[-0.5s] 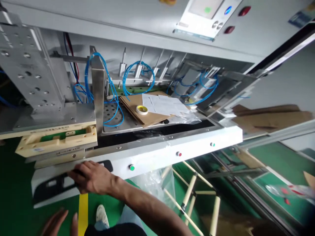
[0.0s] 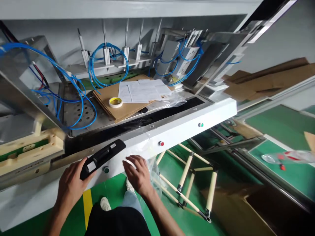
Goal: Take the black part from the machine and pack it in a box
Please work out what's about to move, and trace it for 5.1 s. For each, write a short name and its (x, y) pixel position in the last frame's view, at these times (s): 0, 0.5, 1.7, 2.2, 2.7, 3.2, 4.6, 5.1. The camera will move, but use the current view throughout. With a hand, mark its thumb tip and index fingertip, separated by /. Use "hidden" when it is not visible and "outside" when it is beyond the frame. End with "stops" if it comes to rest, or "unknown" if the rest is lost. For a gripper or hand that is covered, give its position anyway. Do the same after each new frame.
black plastic switch panel: (103, 158) (133, 143) (123, 144) (128, 144) (130, 144) (128, 141) (188, 199) outside
clear plastic bag: (137, 143) (137, 143) (131, 142) (129, 146) (131, 144) (127, 144) (163, 187) outside
left hand: (93, 169)/(86, 157) (122, 150)/(120, 140) (107, 146)/(105, 147) (127, 150)/(126, 140) (127, 151)/(126, 142) (127, 146)/(125, 136) unknown
right hand: (124, 165)/(120, 161) (141, 157)/(136, 155) (133, 135)/(131, 136) (135, 135)/(133, 136) (138, 146)/(132, 141) (133, 138)/(127, 136) (202, 203)/(178, 183) unknown

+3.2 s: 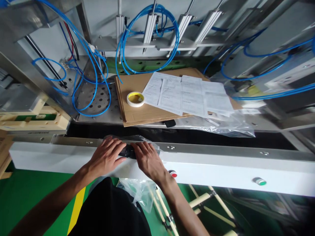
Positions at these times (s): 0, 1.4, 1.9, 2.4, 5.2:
black plastic switch panel: (128, 151) outside hidden hidden hidden
clear plastic bag: (132, 148) (150, 219) outside hidden hidden
right hand: (136, 151)/(130, 144) outside unknown

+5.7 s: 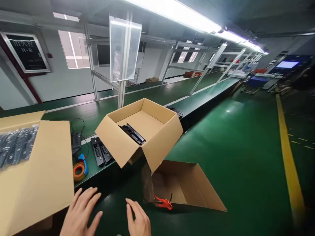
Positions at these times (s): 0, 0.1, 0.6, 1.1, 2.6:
black plastic panel with ribbed housing: (136, 134) (136, 134) (136, 134) (137, 137) (163, 143)
left hand: (94, 206)/(98, 192) (116, 203)/(121, 189) (146, 155)/(144, 145) (149, 152)/(143, 150) (164, 145)/(151, 135)
right hand: (128, 204)/(123, 198) (143, 210)/(138, 204) (163, 158)/(159, 152) (135, 132)/(134, 131) (161, 135)/(150, 142)

